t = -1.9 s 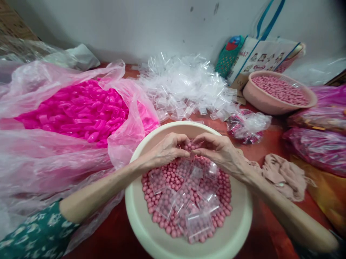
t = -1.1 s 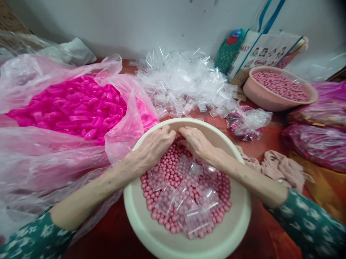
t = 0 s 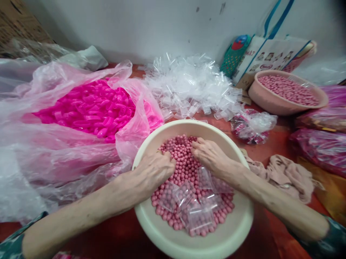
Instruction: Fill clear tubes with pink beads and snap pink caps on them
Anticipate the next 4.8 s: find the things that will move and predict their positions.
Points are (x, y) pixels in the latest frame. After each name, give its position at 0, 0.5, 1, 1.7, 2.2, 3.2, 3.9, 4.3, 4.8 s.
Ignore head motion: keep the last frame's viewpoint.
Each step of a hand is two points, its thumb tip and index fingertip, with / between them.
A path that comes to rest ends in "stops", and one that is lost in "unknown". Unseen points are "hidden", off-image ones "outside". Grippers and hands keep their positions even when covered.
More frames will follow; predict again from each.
clear plastic tube: hidden hidden hidden hidden (186, 154) (190, 154) (192, 153) (192, 152) (195, 150)
left hand: (155, 176)/(175, 170) (155, 173)/(170, 168) (160, 168)/(171, 166) (175, 167)/(178, 175) (177, 164)/(177, 165) (176, 164)/(175, 164) (180, 163)/(183, 155) (180, 162)/(180, 152) (178, 166)/(183, 163)
right hand: (203, 157)/(192, 156) (203, 159)/(190, 156) (203, 162)/(190, 157) (202, 160)/(189, 157) (191, 157)/(193, 158) (197, 159)/(193, 160) (193, 159)/(192, 158) (194, 158)/(193, 155) (196, 171)/(180, 162)

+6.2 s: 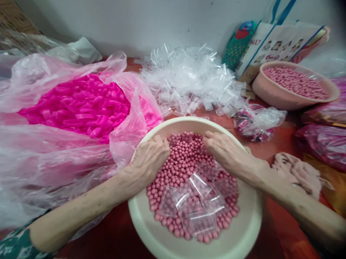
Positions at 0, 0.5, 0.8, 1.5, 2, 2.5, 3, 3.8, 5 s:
clear plastic tube: hidden hidden hidden (174, 134) (175, 139) (174, 142) stops
clear plastic tube: hidden hidden hidden (194, 153) (191, 155) (183, 158) (181, 158) (185, 172) (176, 150)
left hand: (157, 152)/(162, 152) (159, 146)/(166, 149) (170, 137)/(171, 143) (168, 135)/(171, 140) (166, 137)/(166, 146) (169, 168)/(173, 174) (183, 165)/(180, 166) (187, 181)/(190, 182) (178, 157)/(181, 153)
right hand: (212, 150)/(205, 152) (203, 154)/(200, 157) (201, 154)/(203, 157) (203, 155)/(202, 159) (197, 155)/(195, 160) (190, 161)/(192, 161) (183, 168)/(187, 166) (193, 185)/(199, 182) (190, 149)/(181, 147)

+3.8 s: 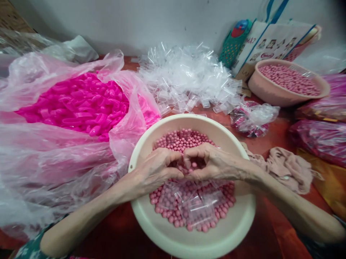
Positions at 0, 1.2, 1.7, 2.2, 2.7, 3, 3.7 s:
clear plastic tube: (184, 165) (175, 145) (172, 142) (172, 139) (164, 144) stops
clear plastic tube: hidden hidden hidden hidden (201, 153) (196, 153) (182, 154)
left hand: (186, 174)/(189, 175) (176, 153)/(179, 149) (171, 145)/(173, 146) (162, 141)/(167, 142) (164, 162)/(166, 167) (170, 165)/(169, 176) (183, 162)/(179, 163)
right hand: (191, 178)/(197, 174) (188, 144)/(179, 142) (190, 143)/(187, 140) (198, 150)/(198, 150) (207, 155)/(207, 157) (201, 158)/(188, 157) (181, 165)/(185, 164)

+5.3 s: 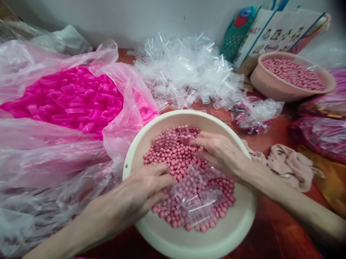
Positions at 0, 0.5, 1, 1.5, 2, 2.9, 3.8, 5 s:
clear plastic tube: (196, 175) (197, 167) (198, 153) (204, 152) hidden hidden hidden hidden
left hand: (162, 192)/(176, 188) (158, 205)/(172, 174) (148, 179)/(169, 163) (146, 181)/(169, 168) unknown
right hand: (201, 160)/(191, 149) (196, 173)/(198, 167) (199, 159)/(197, 155) (209, 160)/(214, 161) (205, 169)/(192, 162) (199, 168)/(187, 164) (207, 163)/(200, 162) (212, 170)/(201, 163)

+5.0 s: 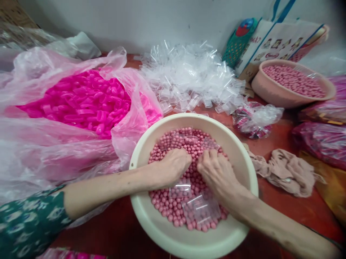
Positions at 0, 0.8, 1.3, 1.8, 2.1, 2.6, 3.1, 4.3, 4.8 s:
clear plastic tube: hidden (182, 155) (182, 160) (181, 159) (179, 151) (186, 146) (173, 168) (174, 162) (175, 160)
clear plastic tube: hidden (197, 156) (196, 164) (198, 163) (210, 141) (191, 134) (188, 134) hidden (189, 132)
left hand: (184, 165)/(182, 172) (198, 169)/(195, 158) (195, 175)/(196, 168) (196, 171)/(195, 163) (187, 159)/(190, 156) (191, 156)/(197, 149) (172, 173)/(182, 168) (178, 167)/(180, 169) (180, 165)/(184, 164)
right hand: (213, 172)/(203, 164) (192, 168)/(198, 171) (199, 167)/(197, 159) (202, 168)/(198, 157) (209, 136)/(207, 134) (203, 139)/(194, 128) (216, 153)/(208, 143) unknown

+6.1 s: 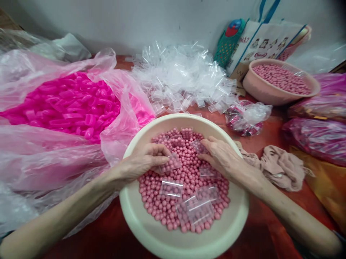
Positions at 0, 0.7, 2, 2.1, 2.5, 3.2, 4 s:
clear plastic tube: (169, 163) hidden (180, 153) (183, 154) (179, 148) (190, 138) (188, 137)
left hand: (172, 159)/(172, 160) (169, 165)/(169, 173) (181, 164)/(184, 147) (182, 164)/(186, 147) (182, 158)/(186, 143) (188, 139)/(196, 135) (187, 135)/(189, 134)
right hand: (206, 155)/(203, 150) (208, 164)/(196, 156) (197, 162)/(197, 164) (197, 162)/(198, 164) (197, 160)/(200, 163) (198, 161)/(204, 165) (198, 162)/(203, 163)

